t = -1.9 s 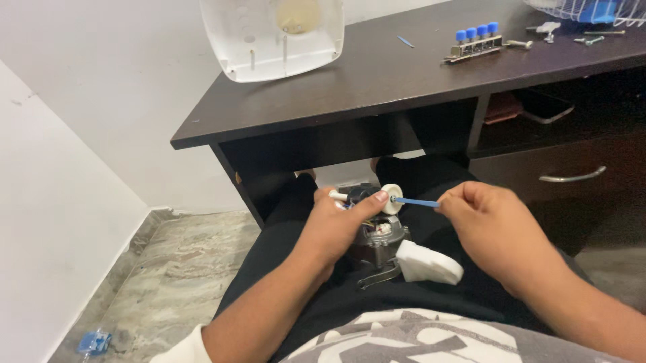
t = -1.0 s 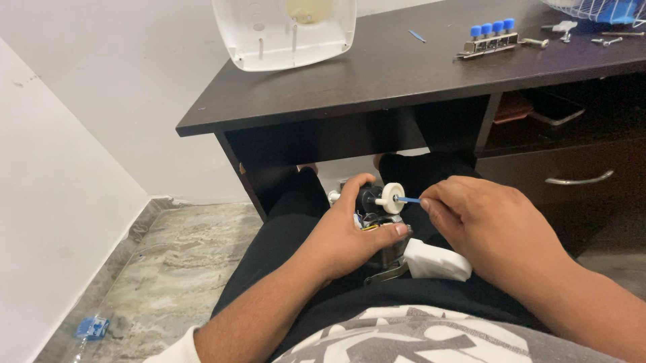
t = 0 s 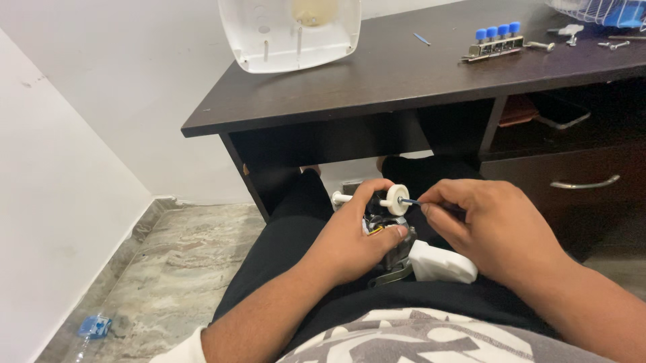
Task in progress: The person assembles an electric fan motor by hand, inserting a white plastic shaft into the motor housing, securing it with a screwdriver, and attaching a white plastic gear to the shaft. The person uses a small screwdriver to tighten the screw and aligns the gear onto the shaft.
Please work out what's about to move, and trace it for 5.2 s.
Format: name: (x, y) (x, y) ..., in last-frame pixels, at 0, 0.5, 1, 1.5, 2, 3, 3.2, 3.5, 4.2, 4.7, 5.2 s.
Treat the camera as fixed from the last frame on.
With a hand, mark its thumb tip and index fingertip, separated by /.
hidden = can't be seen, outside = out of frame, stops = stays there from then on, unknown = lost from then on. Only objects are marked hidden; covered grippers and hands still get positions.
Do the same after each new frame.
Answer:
fan motor assembly with white gear: (392, 245) (394, 246) (396, 247) (398, 246) (394, 242) (377, 234) stops
small blue screwdriver: (416, 203) (420, 203) (417, 203) (430, 204) (427, 202) (412, 208) (414, 205) (413, 197) stops
left hand: (407, 232)/(393, 187) (407, 235)/(394, 188) (409, 235)/(396, 185) (413, 236)/(400, 180) (407, 235)/(394, 188) (386, 211)/(387, 192) (383, 209)/(386, 186) (381, 211)/(353, 174) (379, 206)/(375, 214) stops
right hand: (427, 213)/(429, 207) (423, 203)/(428, 207) (422, 211)/(429, 204) (445, 196)/(432, 203) (435, 191)/(436, 211) (424, 213)/(424, 210) (418, 208)/(419, 204) (419, 202)/(420, 195) (416, 201)/(410, 186) (415, 201)/(414, 194) (425, 195)/(412, 189)

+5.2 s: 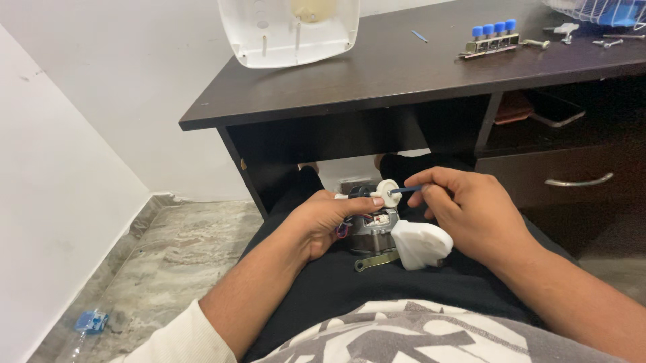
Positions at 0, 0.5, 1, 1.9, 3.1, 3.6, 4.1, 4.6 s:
left hand: (380, 203)/(376, 212) (379, 204)/(372, 214) (384, 207)/(377, 211) (393, 210)/(373, 202) (395, 207)/(356, 189) (392, 205)/(349, 183) (391, 205)/(348, 183) (390, 206)/(355, 189)
right hand: (424, 190)/(411, 185) (425, 191)/(412, 184) (428, 202)/(412, 197) (418, 194)/(415, 206) (413, 193)/(421, 201) (420, 185)/(419, 210) (424, 201)/(434, 205) (433, 190)/(439, 193)

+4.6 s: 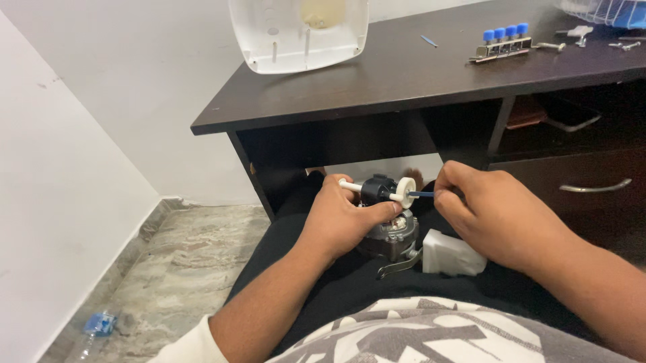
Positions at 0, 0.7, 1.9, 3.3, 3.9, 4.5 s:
small blue screwdriver: (426, 195) (419, 197) (415, 200) hidden (457, 64) (457, 64)
left hand: (398, 211)/(363, 193) (391, 209)/(352, 181) (393, 214)/(380, 210) (384, 209)/(380, 202) (385, 209)/(374, 196) (386, 213)/(363, 181)
right hand: (442, 195)/(447, 199) (432, 198)/(431, 208) (430, 211)/(453, 221) (435, 68)/(434, 63) (449, 49)/(449, 63) (458, 95)/(452, 106)

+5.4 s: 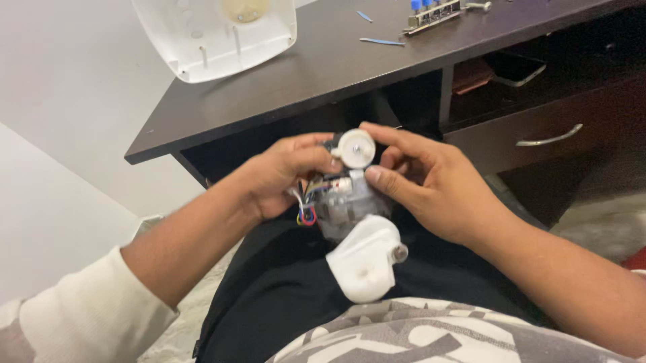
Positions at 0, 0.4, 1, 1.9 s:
fan motor assembly with white gear: (348, 202) (340, 155) (328, 239) (324, 243)
left hand: (337, 165)/(353, 147) (331, 91)/(349, 101) (305, 184)/(334, 198) (319, 208)/(336, 226)
right hand: (373, 178)/(365, 130) (379, 118)/(380, 59) (333, 196)/(334, 178) (336, 216)/(337, 195)

